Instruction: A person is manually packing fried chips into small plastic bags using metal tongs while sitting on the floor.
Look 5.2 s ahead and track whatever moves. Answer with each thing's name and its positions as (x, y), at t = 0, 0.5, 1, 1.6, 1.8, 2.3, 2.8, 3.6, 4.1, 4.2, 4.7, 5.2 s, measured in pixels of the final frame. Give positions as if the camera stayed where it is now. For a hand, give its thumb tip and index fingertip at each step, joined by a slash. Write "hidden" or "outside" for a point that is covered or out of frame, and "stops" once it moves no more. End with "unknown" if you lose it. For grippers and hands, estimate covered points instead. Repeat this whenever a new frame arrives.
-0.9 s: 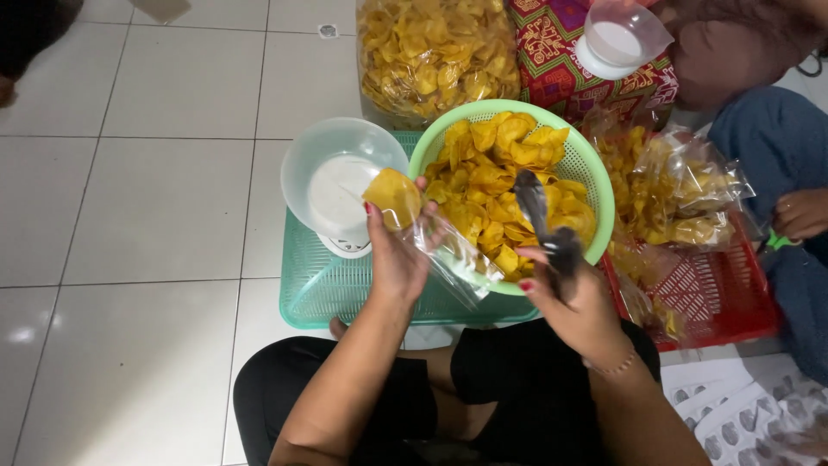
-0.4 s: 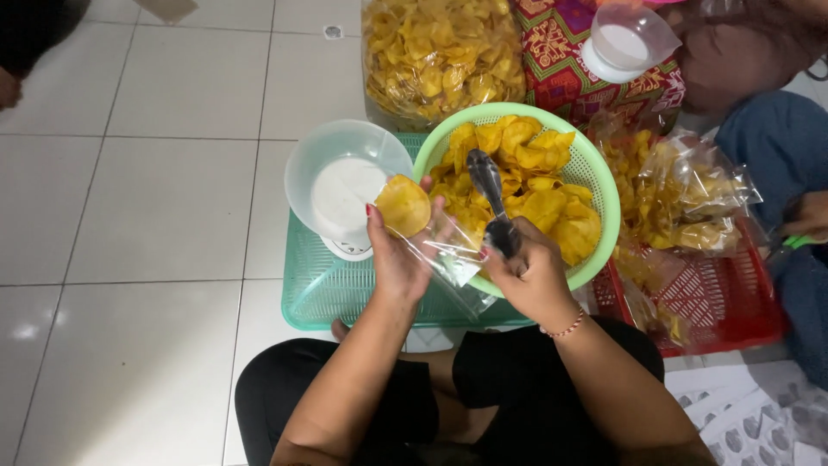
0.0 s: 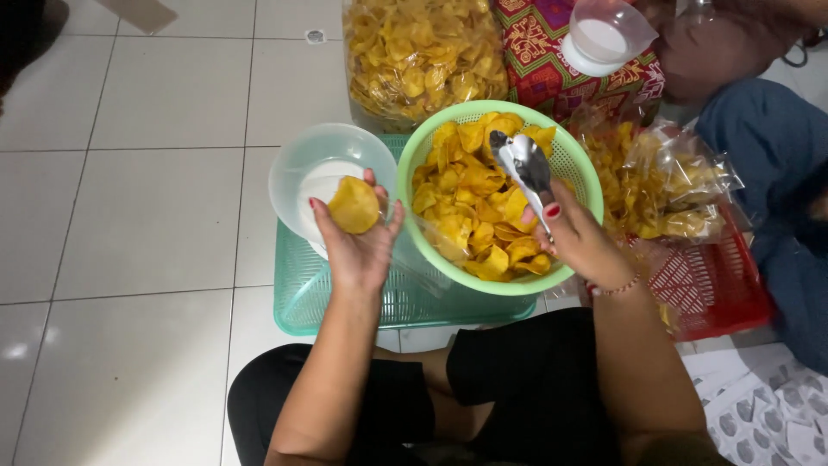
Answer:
metal tongs: (530, 181) (522, 188) (528, 181) (523, 182) (526, 180) (501, 193) (493, 213) (516, 247) (467, 249) (464, 249) (453, 242) (443, 247)
small clear plastic bag with chips: (378, 225) (360, 221) (356, 219) (352, 218) (355, 217) (351, 219) (345, 217) (351, 206) (386, 212) (389, 214) (383, 211) (379, 212)
small bunch of yellow chips: hidden hidden hidden hidden hidden hidden hidden (448, 230) (417, 231) (414, 231) (403, 224) (398, 223)
left hand: (306, 197)/(350, 176) (292, 197)/(338, 180) (289, 193)/(334, 179) (286, 193)/(329, 176) (288, 193)/(331, 177) (286, 194)/(328, 178) (279, 196)/(322, 177) (287, 201)/(317, 165) (331, 201)/(355, 166) (334, 202)/(360, 167) (328, 198)/(351, 162) (335, 209)/(337, 168)
right hand: (551, 196)/(529, 188) (530, 212)/(544, 174) (534, 203)/(545, 171) (530, 211)/(538, 169) (536, 201)/(546, 186) (508, 209)/(522, 195) (508, 227)/(510, 209) (539, 264)/(519, 242) (480, 268)/(469, 245) (477, 268)/(466, 247) (464, 263)/(455, 237) (460, 263)/(450, 244)

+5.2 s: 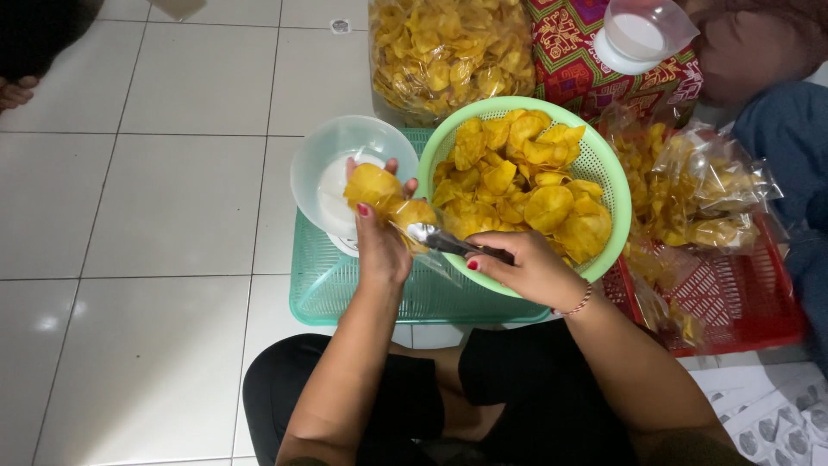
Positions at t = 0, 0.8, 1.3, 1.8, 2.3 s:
metal tongs: (459, 245) (455, 239) (450, 238) (445, 229) (452, 240)
small clear plastic bag with chips: (395, 207) (395, 201) (388, 194) (402, 191) (391, 206)
small bunch of yellow chips: (414, 219) (415, 207) (400, 194) (404, 189) (399, 212)
left hand: (351, 203)/(353, 161) (401, 194)/(409, 190) (370, 188)/(383, 172) (411, 205)/(420, 197) (358, 188)/(396, 176)
right hand: (476, 262)/(466, 242) (464, 255)/(464, 228) (478, 267)/(460, 232) (467, 258)/(452, 227) (491, 273)/(467, 255)

